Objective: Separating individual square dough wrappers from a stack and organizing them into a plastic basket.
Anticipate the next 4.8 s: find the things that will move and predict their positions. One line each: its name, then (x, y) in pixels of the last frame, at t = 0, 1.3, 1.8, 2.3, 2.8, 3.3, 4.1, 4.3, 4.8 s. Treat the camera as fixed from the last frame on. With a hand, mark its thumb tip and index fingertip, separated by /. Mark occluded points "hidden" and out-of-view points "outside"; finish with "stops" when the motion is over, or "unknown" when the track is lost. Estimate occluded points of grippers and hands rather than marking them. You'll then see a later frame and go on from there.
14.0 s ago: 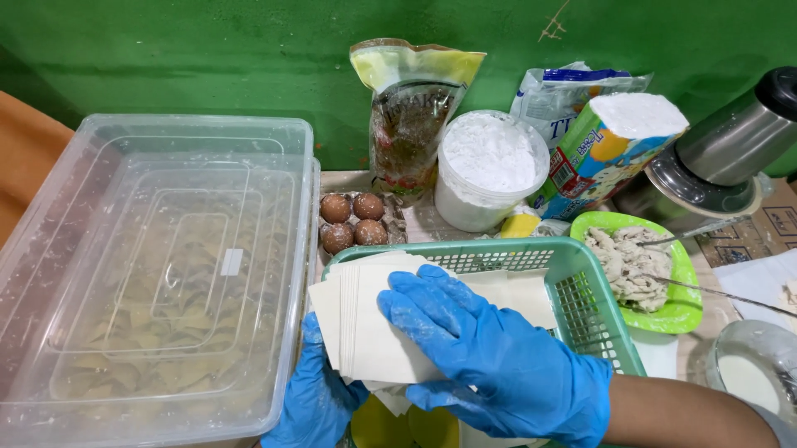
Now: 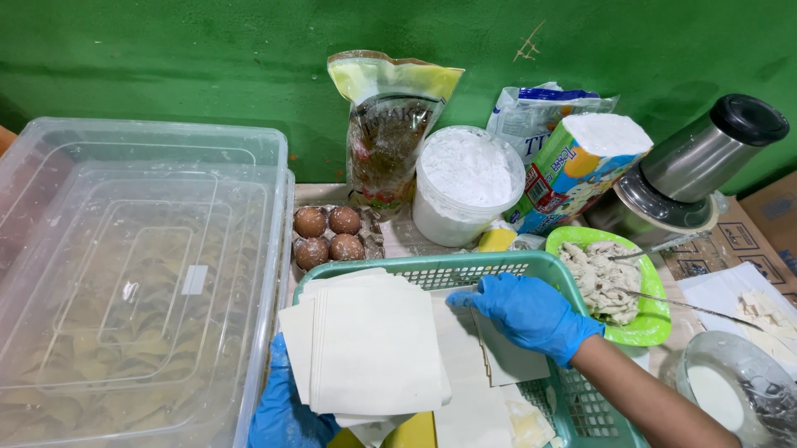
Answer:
single square dough wrapper: hidden hidden hidden (370, 341) (375, 363) (437, 289) (506, 326) (507, 335) (512, 337)
right hand: (492, 300)/(451, 290) (477, 292)/(489, 298) (485, 323)/(468, 323) (396, 414)/(375, 345) (409, 395)/(373, 354) (465, 277)/(468, 283) (519, 340)/(504, 346) (519, 342)/(502, 350) (525, 362)/(489, 340)

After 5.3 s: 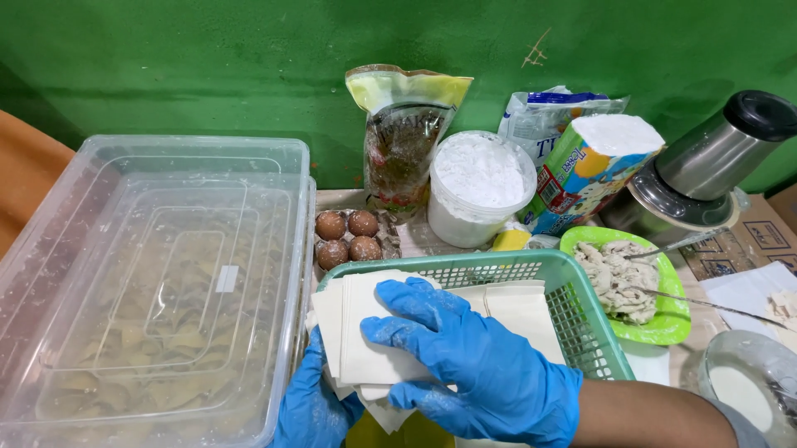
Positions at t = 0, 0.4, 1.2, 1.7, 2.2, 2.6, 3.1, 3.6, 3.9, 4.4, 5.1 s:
stack of square dough wrappers: (367, 333) (366, 332) (381, 338) (381, 336) (383, 339) (386, 336) (368, 334) (382, 344) stops
single square dough wrapper: (386, 329) (392, 335) (460, 286) (525, 337) (527, 344) (530, 341) (530, 341) (530, 341) (530, 341) hidden hidden
single square dough wrapper: hidden hidden hidden hidden hidden hidden (387, 330) (406, 302) (533, 282) (528, 362) (531, 371)
right hand: (396, 397)/(372, 329) (401, 398)/(374, 338) (497, 264)/(488, 271) (537, 351)/(519, 356) (531, 390)/(527, 369) (533, 379)/(508, 360) (399, 405)/(376, 330) (456, 320)/(437, 309) (568, 289)/(557, 285) (542, 392)/(527, 369) (549, 401)/(534, 374)

